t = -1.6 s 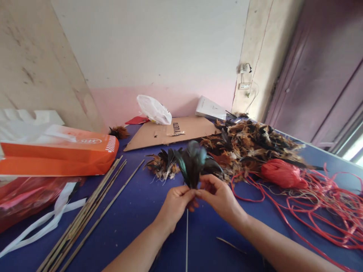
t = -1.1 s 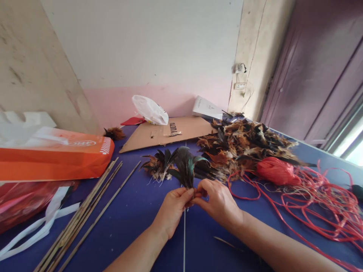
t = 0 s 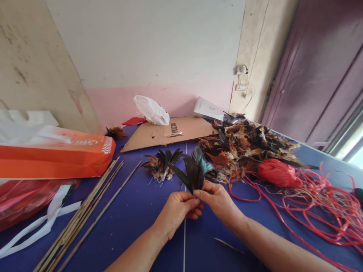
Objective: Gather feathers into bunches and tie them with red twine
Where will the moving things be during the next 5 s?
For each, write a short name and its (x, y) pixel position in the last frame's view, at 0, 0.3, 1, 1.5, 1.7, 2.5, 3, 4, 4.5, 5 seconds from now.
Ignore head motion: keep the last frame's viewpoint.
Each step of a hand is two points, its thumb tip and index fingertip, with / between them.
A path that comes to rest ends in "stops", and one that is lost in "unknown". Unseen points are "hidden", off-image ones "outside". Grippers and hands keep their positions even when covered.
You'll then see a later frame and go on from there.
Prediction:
bunch of dark green-black feathers: (195, 172) (195, 171) (175, 159) (179, 160) (181, 158) (173, 155) (179, 159) (186, 159) (190, 163) (188, 162)
thin pale string: hidden hidden hidden (260, 170) (248, 165) (197, 195) (188, 235) hidden hidden hidden
left hand: (202, 200)/(203, 205) (199, 194)/(201, 203) (185, 182)/(188, 183) (187, 184)/(191, 186) (189, 185)/(193, 187) (183, 183)/(186, 183) (183, 187)/(186, 187) (188, 190)/(190, 189) (193, 193)/(195, 192) (192, 191)/(193, 190)

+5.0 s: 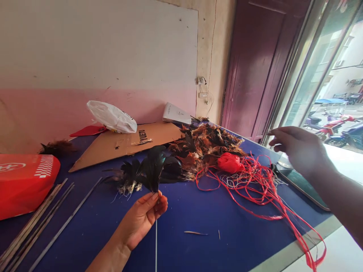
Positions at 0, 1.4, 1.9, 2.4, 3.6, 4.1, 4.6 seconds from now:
bunch of dark green-black feathers: (154, 168) (145, 165) (143, 166) (139, 165) (151, 171) (103, 162) (151, 172)
ball of red twine: (229, 162) (229, 162) (229, 162) (229, 162) hidden (230, 161) (214, 172)
tangle of loose red twine: (254, 181) (258, 185) (263, 176) (265, 174) (248, 155) stops
left hand: (159, 196)/(161, 194) (153, 193)/(154, 191) (151, 193)/(152, 190) (148, 191)/(148, 188) (156, 193)/(161, 196) (123, 180)/(125, 179) (157, 192)/(162, 195)
right hand: (276, 131)/(271, 133) (261, 177)/(256, 171) (255, 188)/(248, 182) (241, 180)/(238, 182) unknown

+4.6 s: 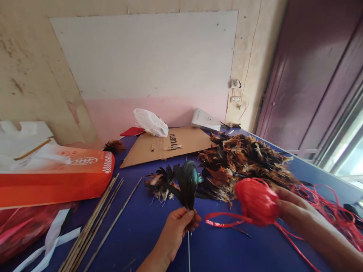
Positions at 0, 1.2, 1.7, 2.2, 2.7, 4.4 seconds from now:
bunch of dark green-black feathers: (187, 186) (195, 178) (176, 179) (194, 174) (217, 193) (196, 194)
ball of red twine: (257, 201) (299, 180) (295, 194) (295, 194) (295, 194) (259, 206)
left hand: (193, 210)/(197, 214) (199, 208)/(201, 208) (182, 200)/(183, 198) (200, 205)/(204, 204) (226, 224)/(230, 228) (204, 222)/(207, 224)
right hand: (272, 196)/(261, 195) (317, 188)/(319, 185) (253, 209)/(244, 202) (238, 243)/(240, 243) (247, 234)/(246, 235) (266, 205)/(263, 189)

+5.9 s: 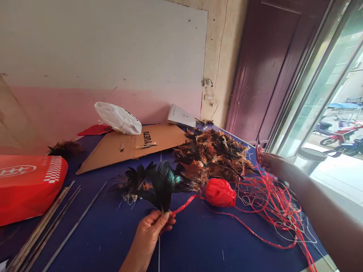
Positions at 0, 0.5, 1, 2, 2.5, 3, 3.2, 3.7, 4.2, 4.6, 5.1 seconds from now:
bunch of dark green-black feathers: (162, 187) (161, 187) (160, 187) (127, 174) (167, 185) (170, 188) (173, 188) (173, 187) (176, 183) stops
red-handled scissors: (259, 153) (257, 175) (253, 211) (210, 212) (200, 219) (200, 219) (199, 219) (200, 221) (203, 229) (200, 223) (200, 223)
tangle of loose red twine: (269, 199) (270, 201) (272, 204) (262, 212) stops
left hand: (170, 212)/(175, 214) (169, 210)/(174, 212) (168, 212)/(173, 212) (140, 201)/(142, 199) (170, 211)/(174, 213) (173, 213)/(175, 218) (175, 214)/(177, 222) (175, 216)/(179, 223) (178, 216)/(183, 222) (178, 211)/(182, 221) (178, 209)/(179, 216)

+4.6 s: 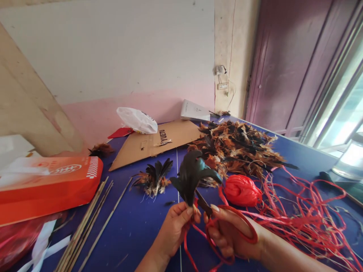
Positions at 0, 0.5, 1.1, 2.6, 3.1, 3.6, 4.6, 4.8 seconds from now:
bunch of dark green-black feathers: (191, 178) (192, 178) (198, 180) (163, 173) (159, 172) (154, 168) (172, 173) (172, 174)
short piece of red twine: hidden hidden (184, 242) (175, 212) (171, 211) (167, 209) (173, 216) (175, 214)
left hand: (195, 208)/(199, 217) (194, 205)/(196, 212) (198, 211)/(200, 217) (171, 195)/(175, 193) (166, 195)/(169, 194) (162, 191)/(165, 189) (177, 201)/(181, 201) (177, 200)/(181, 198)

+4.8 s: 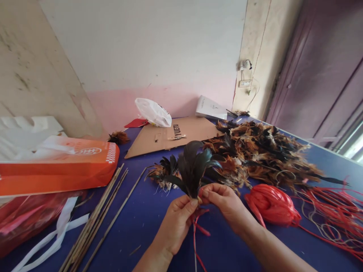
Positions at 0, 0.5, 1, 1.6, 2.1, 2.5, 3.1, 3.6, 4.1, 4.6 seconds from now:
bunch of dark green-black feathers: (193, 170) (188, 173) (190, 173) (187, 173) (184, 172) (184, 171) (181, 170) (181, 175) (183, 173) (191, 177)
left hand: (198, 200)/(203, 198) (195, 197)/(198, 199) (197, 199)/(196, 208) (195, 196)/(198, 200) (195, 196)/(197, 201) (195, 196)/(197, 203) (192, 196)/(192, 209) (194, 197)/(199, 202) (194, 197)/(198, 206) (199, 199)/(195, 204)
right hand: (204, 190)/(204, 198) (205, 196)/(204, 199) (205, 201)/(202, 202) (201, 200)/(199, 201) (201, 200)/(201, 202) (198, 195)/(202, 201) (197, 203)/(200, 207) (200, 197)/(200, 203) (199, 197)/(200, 201) (200, 194)/(203, 199)

